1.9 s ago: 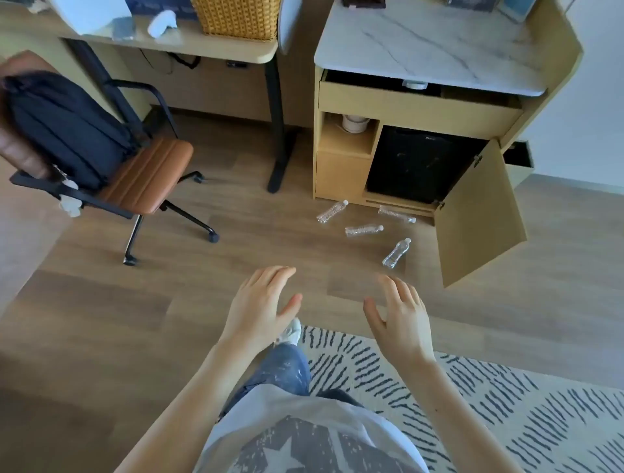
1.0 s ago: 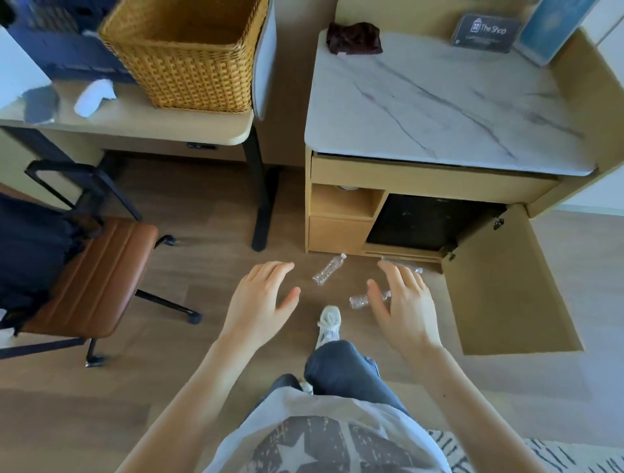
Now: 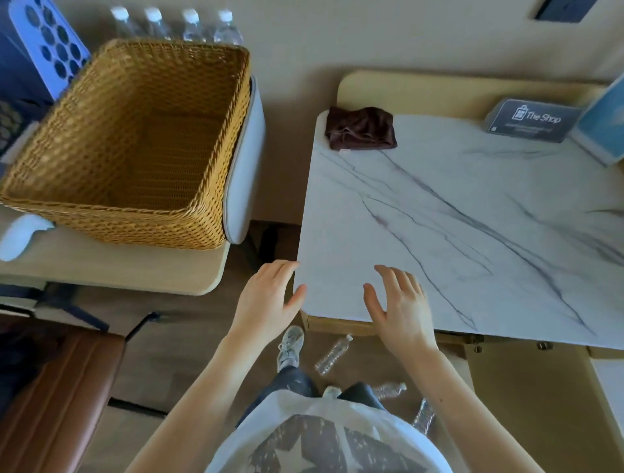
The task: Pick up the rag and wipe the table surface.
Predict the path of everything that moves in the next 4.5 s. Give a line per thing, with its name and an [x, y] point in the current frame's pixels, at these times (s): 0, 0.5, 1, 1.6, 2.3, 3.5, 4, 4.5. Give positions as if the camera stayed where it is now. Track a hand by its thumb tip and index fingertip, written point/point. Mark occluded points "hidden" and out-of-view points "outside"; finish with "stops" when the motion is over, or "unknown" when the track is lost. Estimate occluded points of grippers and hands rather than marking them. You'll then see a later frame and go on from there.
dark brown rag: [361, 129] [361, 129] [361, 129] [350, 132] [348, 152] [342, 223] [360, 230] [407, 293]
left hand: [303, 286]/[298, 267] [304, 183]/[302, 169] [316, 142]/[313, 132] [324, 122]/[321, 116] [325, 129]/[322, 121] [311, 196]/[311, 184] [320, 215]/[319, 200] [349, 281]/[345, 259]
right hand: [369, 288]/[378, 272] [350, 194]/[361, 184] [358, 144]/[368, 135] [357, 118]/[368, 105] [352, 144]/[363, 131] [347, 220]/[350, 192] [355, 225]/[366, 200] [399, 286]/[424, 262]

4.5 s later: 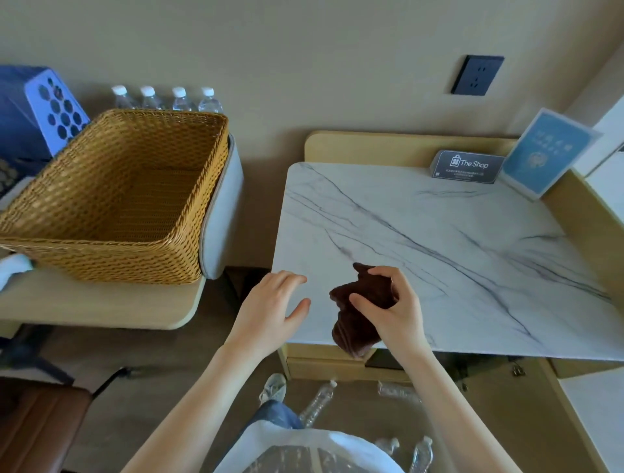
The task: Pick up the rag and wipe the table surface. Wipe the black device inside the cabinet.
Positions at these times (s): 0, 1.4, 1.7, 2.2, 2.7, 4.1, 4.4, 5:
dark brown rag: [362, 306] outside outside outside outside [455, 397] [434, 394] [440, 390]
left hand: [308, 297]/[305, 278] outside outside outside outside [425, 386]/[420, 373] [412, 380]/[411, 368] [402, 356]/[402, 345]
right hand: [351, 298]/[369, 274] outside outside outside outside [443, 392]/[453, 382] [425, 385]/[435, 377] [436, 374]/[443, 366]

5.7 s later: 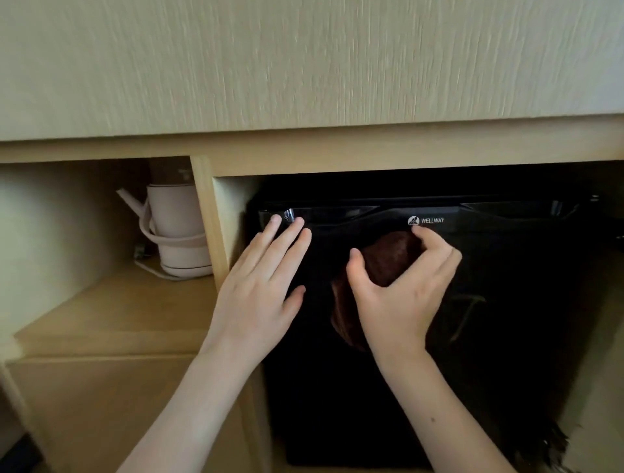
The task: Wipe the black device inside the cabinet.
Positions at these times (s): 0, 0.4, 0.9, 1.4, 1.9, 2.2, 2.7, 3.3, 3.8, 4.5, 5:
dark brown rag: [375, 285] [383, 299] [366, 315] [347, 328] [348, 324] [365, 295] [372, 295] [329, 288] [357, 288] [375, 348] [370, 347]
left hand: [297, 284]/[301, 226] [289, 282]/[298, 233] [289, 283]/[289, 234] [289, 284]/[288, 235] [289, 284]/[290, 235] [289, 283]/[290, 235] [274, 283]/[272, 232] [273, 286]/[270, 231] [280, 284]/[270, 231] [304, 284]/[301, 233] [317, 290]/[316, 236]
right hand: [356, 251]/[412, 230] [368, 264]/[409, 241] [340, 293]/[359, 263] [323, 302]/[341, 275] [327, 297]/[344, 272] [350, 263]/[373, 243] [355, 264]/[378, 243] [311, 255]/[327, 232] [341, 255]/[362, 232] [348, 323]/[357, 295] [344, 323]/[353, 297]

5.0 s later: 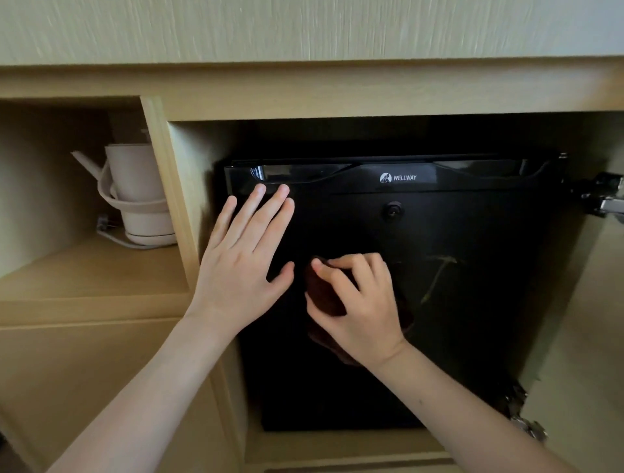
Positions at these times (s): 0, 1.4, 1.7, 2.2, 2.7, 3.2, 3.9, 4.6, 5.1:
dark brown rag: [337, 308] [382, 300] [431, 249] [395, 308] [402, 304] [462, 243] [451, 274] [437, 309] [452, 283]
left hand: [285, 253]/[282, 194] [293, 253]/[289, 199] [309, 255]/[312, 201] [309, 255]/[312, 200] [320, 254]/[320, 198] [325, 250]/[331, 196] [345, 259]/[355, 209] [348, 263]/[351, 213] [349, 267]/[351, 215]
right hand: [312, 285]/[321, 259] [360, 274]/[378, 252] [415, 218]/[443, 201] [374, 279]/[391, 260] [384, 277]/[401, 260] [447, 209]/[473, 196] [437, 242]/[462, 223] [416, 278]/[436, 258] [438, 255]/[459, 242]

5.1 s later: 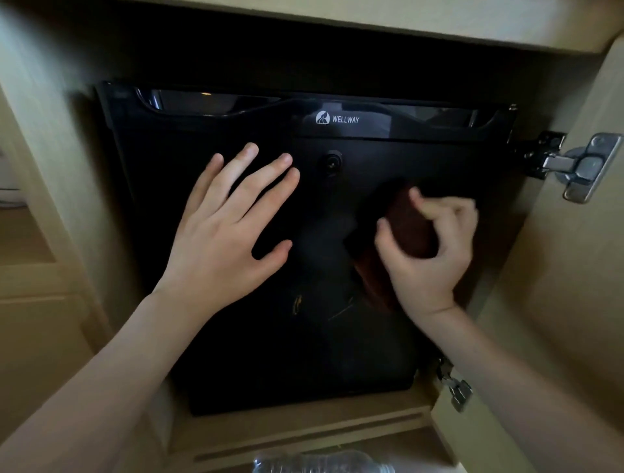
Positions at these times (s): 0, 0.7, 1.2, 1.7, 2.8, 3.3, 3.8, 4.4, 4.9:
dark brown rag: [398, 249] [449, 223] [420, 274] [409, 288] [411, 306] [361, 339] [356, 290] [332, 351] [309, 333]
left hand: [286, 231]/[287, 167] [285, 231]/[285, 166] [286, 230]/[287, 166] [285, 231]/[286, 169] [268, 247]/[263, 195] [259, 250]/[256, 203] [259, 252]/[256, 203] [250, 264]/[251, 218] [243, 266]/[248, 222]
right hand: [385, 218]/[408, 203] [435, 190]/[460, 182] [398, 242]/[419, 224] [392, 263]/[415, 249] [403, 272]/[427, 264] [344, 318]/[366, 304] [343, 259]/[367, 246] [307, 331]/[323, 309] [283, 313]/[299, 294]

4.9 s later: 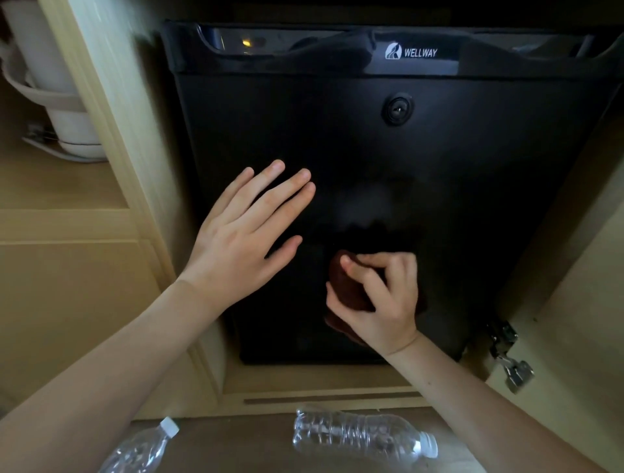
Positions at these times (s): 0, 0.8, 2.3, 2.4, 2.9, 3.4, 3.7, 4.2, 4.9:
dark brown rag: [359, 295] [351, 290] [323, 252] [309, 258] [292, 289] [288, 330] [283, 310] [259, 306] [234, 297]
left hand: [295, 224]/[302, 178] [277, 217]/[284, 170] [232, 208]/[240, 144] [231, 206]/[240, 144] [230, 206]/[240, 142] [229, 204]/[239, 141] [224, 204]/[239, 145] [207, 186]/[221, 131] [204, 188]/[223, 132]
right hand: [332, 275]/[350, 256] [321, 271]/[333, 250] [301, 216]/[323, 196] [289, 226]/[308, 207] [270, 254]/[290, 233] [266, 318]/[270, 298] [256, 279]/[274, 253] [255, 273]/[281, 267] [232, 263]/[255, 254]

